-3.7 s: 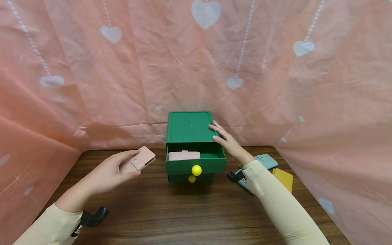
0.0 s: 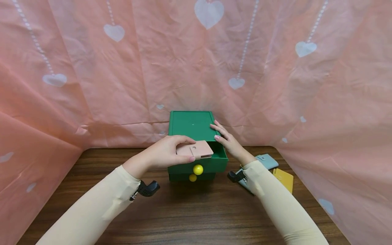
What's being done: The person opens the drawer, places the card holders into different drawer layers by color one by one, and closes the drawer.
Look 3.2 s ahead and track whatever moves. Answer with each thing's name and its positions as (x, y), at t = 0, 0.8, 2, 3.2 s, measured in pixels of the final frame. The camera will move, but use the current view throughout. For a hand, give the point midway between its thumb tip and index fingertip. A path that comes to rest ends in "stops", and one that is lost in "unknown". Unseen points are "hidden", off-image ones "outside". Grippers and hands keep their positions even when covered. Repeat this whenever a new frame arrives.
left hand: (199, 150) (200, 149) (196, 147) (191, 154)

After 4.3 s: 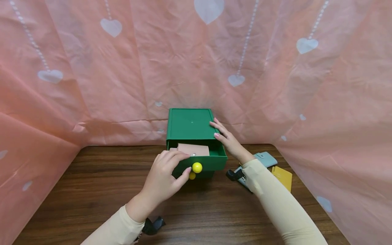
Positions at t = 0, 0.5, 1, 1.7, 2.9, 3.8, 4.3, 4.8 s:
green top drawer with yellow knob: (197, 161) (197, 161) (197, 161) (197, 161) (195, 152) (195, 148) stops
left hand: (193, 163) (196, 168) (198, 168) (200, 169) (198, 158) (197, 152) stops

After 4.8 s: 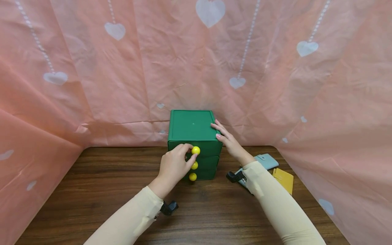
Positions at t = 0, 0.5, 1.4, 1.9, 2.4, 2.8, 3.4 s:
left hand: (198, 152) (198, 152) (194, 150) (187, 140) (188, 134) stops

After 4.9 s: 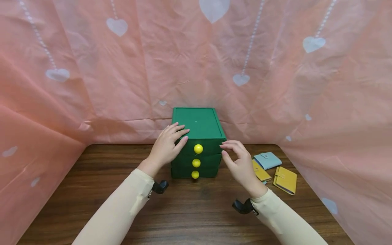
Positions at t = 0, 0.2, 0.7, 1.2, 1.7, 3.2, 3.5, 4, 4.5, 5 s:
green middle drawer with yellow knob: (197, 161) (197, 161) (197, 161) (197, 161) (196, 161) (197, 165) (197, 168) (198, 172) (198, 176) (198, 179)
right hand: (225, 149) (219, 154) (208, 163) (203, 165) (200, 165) (200, 172) (201, 176) (202, 182) (202, 187) (202, 191)

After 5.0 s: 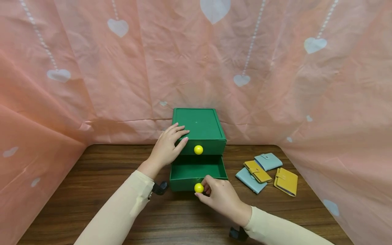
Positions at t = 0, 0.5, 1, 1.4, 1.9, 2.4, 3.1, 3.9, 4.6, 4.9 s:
right hand: (203, 192) (203, 194) (202, 194) (203, 194) (206, 190) (219, 175) (250, 154) (258, 159) (259, 164) (259, 166)

